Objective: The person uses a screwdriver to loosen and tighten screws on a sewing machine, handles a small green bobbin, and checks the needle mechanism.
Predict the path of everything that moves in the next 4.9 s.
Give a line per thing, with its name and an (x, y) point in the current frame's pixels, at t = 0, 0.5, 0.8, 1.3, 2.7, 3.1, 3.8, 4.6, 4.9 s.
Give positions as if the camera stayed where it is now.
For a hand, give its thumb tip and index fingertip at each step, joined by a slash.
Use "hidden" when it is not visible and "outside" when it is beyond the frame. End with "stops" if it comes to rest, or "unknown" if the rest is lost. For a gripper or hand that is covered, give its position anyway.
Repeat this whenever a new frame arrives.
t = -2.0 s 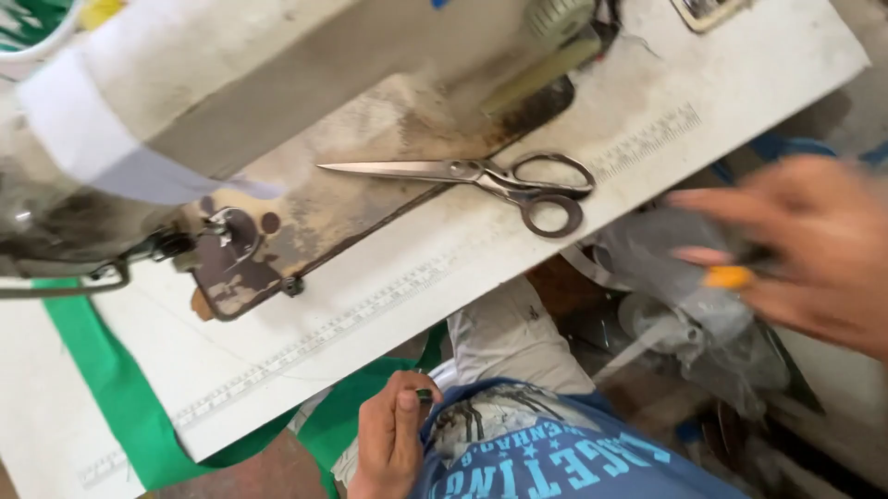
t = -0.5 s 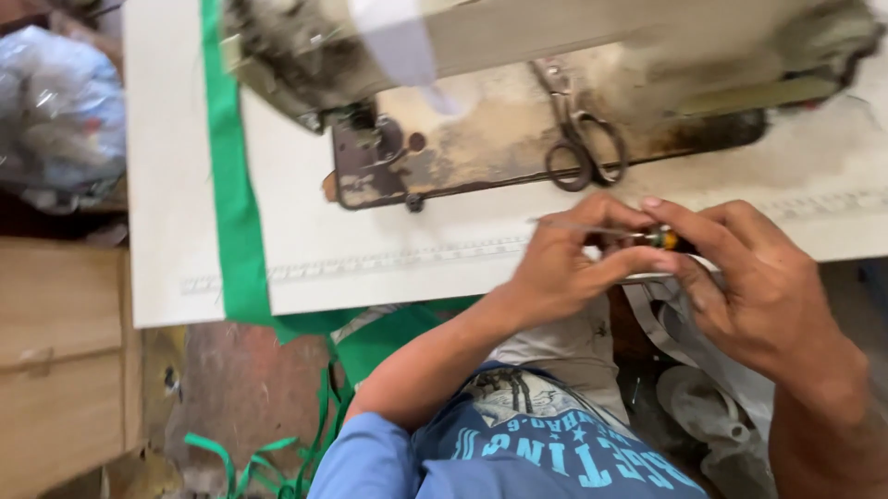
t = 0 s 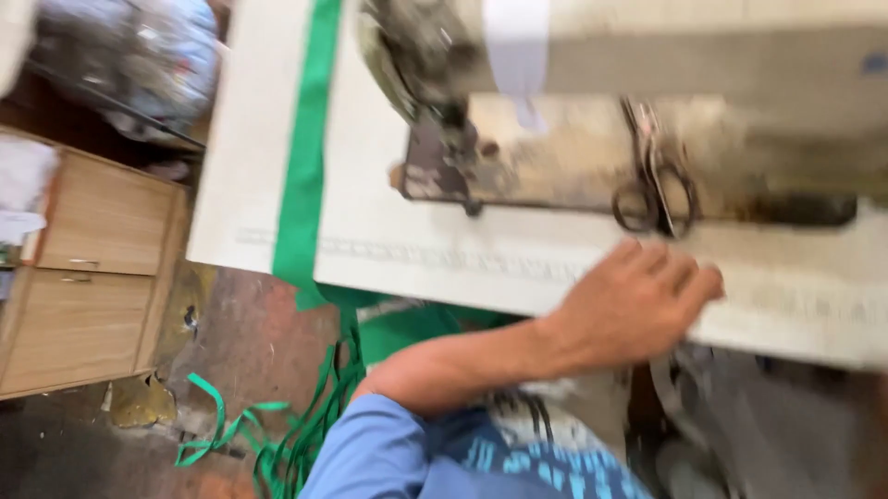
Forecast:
screwdriver with orange and black handle: (865, 265) outside outside outside hidden outside outside outside outside
small metal bobbin with green thread: (845, 259) outside outside outside hidden outside outside outside outside
left hand: (724, 303)/(706, 293) (837, 315)/(875, 296) outside outside outside (881, 296)/outside (854, 281)/(880, 279) (867, 276)/(887, 274) (866, 276)/(882, 276)

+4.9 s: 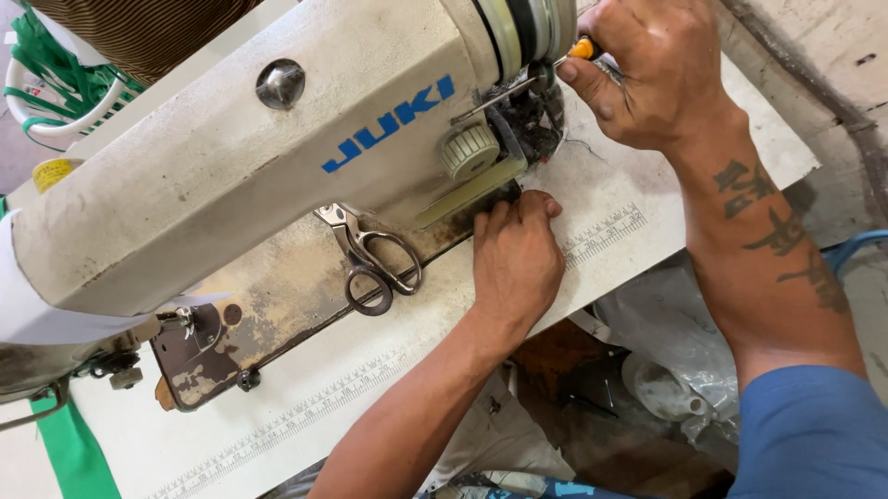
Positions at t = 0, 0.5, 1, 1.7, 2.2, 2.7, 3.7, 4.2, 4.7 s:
screwdriver with orange and black handle: (580, 50) (584, 47) (584, 49) (583, 47) (584, 48) (585, 46) (585, 49) (585, 48) (600, 38)
small metal bobbin with green thread: (542, 72) (545, 70) (548, 70) (549, 72) (548, 68) (548, 67) (551, 70) (549, 69) (568, 56)
right hand: (562, 68)/(587, 31) (569, 61)/(596, 29) (565, 65)/(593, 32) (567, 63)/(598, 35) (566, 62)/(596, 35) (565, 62)/(597, 34) (569, 61)/(596, 37) (567, 62)/(596, 37) (586, 59)/(628, 44)

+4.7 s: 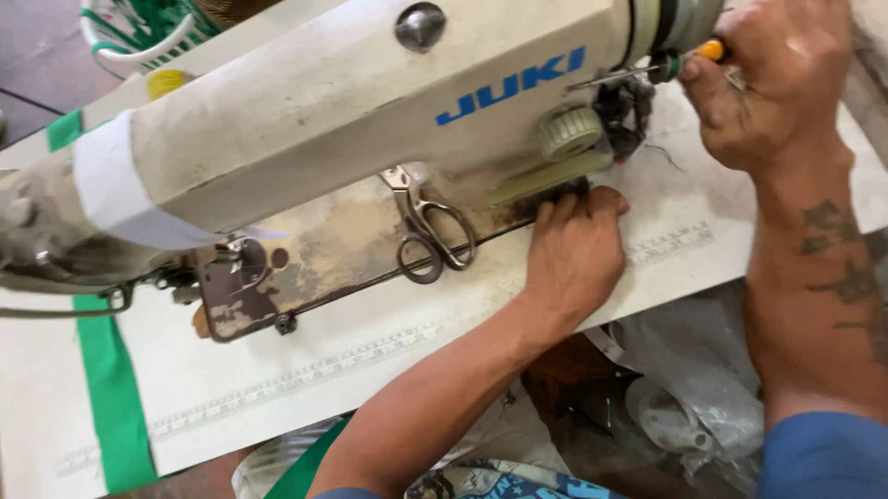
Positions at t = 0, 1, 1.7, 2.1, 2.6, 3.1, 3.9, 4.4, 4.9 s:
screwdriver with orange and black handle: (708, 51) (702, 56) (704, 46) (699, 53) (734, 59) (711, 54) stops
small metal bobbin with green thread: (669, 65) (656, 72) (658, 63) (657, 69) (691, 72) (667, 70) stops
left hand: (606, 217)/(612, 211) (602, 203)/(611, 162) (604, 194)/(606, 165) (607, 198)/(606, 192) (613, 196)/(613, 195) (599, 201)/(611, 189) stops
right hand: (691, 70)/(734, 63) (678, 70)/(712, 44) (682, 63)/(720, 44) (678, 68)/(716, 49) (707, 54)/(736, 59) (690, 65)/(728, 47) stops

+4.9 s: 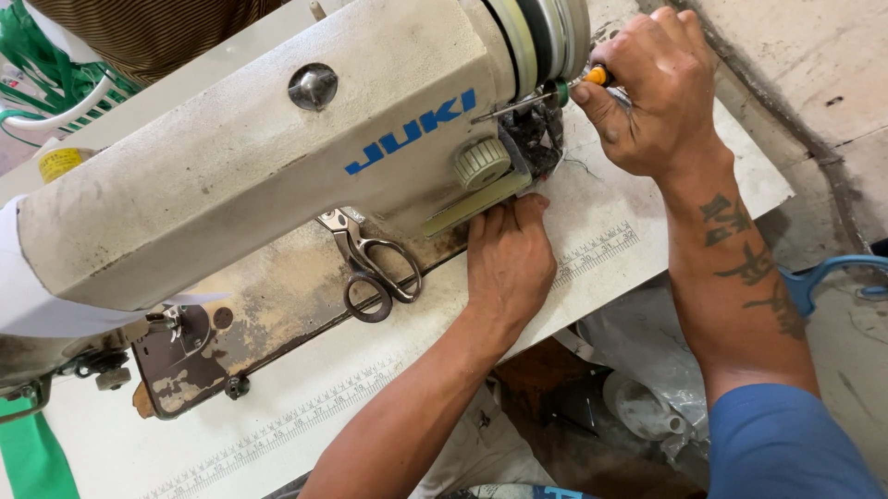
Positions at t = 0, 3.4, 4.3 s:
left hand: (527, 215)/(535, 209) (547, 229)/(545, 215) (528, 216)/(534, 207)
right hand: (576, 87)/(605, 69) (656, 119)/(627, 77) (578, 89)/(606, 68)

